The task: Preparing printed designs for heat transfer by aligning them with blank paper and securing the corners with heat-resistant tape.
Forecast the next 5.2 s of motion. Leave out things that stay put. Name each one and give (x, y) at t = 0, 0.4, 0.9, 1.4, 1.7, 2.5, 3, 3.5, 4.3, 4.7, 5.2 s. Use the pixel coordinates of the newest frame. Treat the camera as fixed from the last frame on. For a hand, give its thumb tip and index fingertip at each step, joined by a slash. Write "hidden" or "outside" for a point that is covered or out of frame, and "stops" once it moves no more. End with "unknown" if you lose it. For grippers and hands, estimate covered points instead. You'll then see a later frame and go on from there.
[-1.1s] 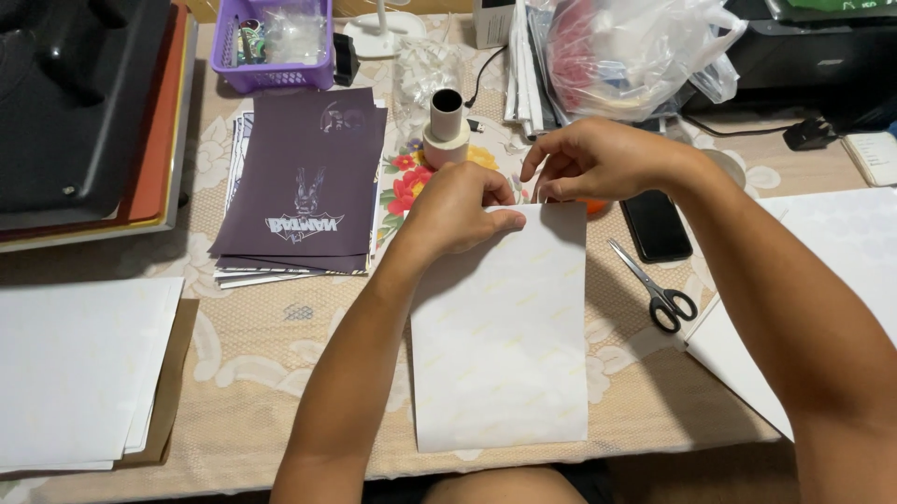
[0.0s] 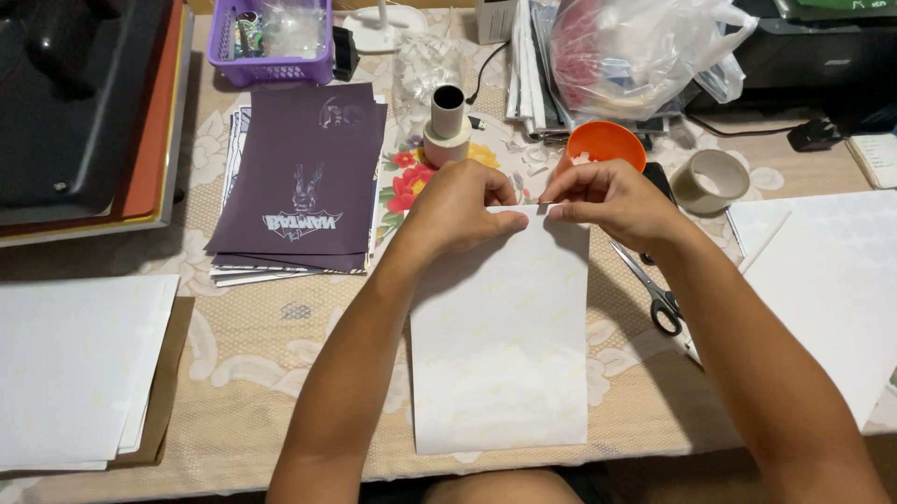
white transfer paper with faint yellow marks: (500, 326) (502, 326) (502, 326) (503, 327) (501, 328) (506, 324) (507, 316) (479, 256) (511, 221) (498, 225) (488, 273)
left hand: (520, 225)/(513, 214) (522, 225)/(516, 214) (523, 224)/(517, 214) (524, 228)/(517, 215) (522, 227)/(516, 214) (474, 216)/(476, 210) (481, 206)/(478, 199) (422, 158)/(415, 152) (374, 186)/(372, 186) (356, 242)/(353, 235) (400, 350)/(398, 305)
right hand: (546, 216)/(540, 196) (551, 194)/(545, 174) (548, 223)/(544, 181) (553, 209)/(554, 178) (551, 212)/(556, 183) (561, 222)/(567, 186) (566, 211)/(578, 187) (566, 335)/(564, 317) (645, 264)/(650, 244) (603, 300)/(606, 262) (600, 294)/(598, 254)

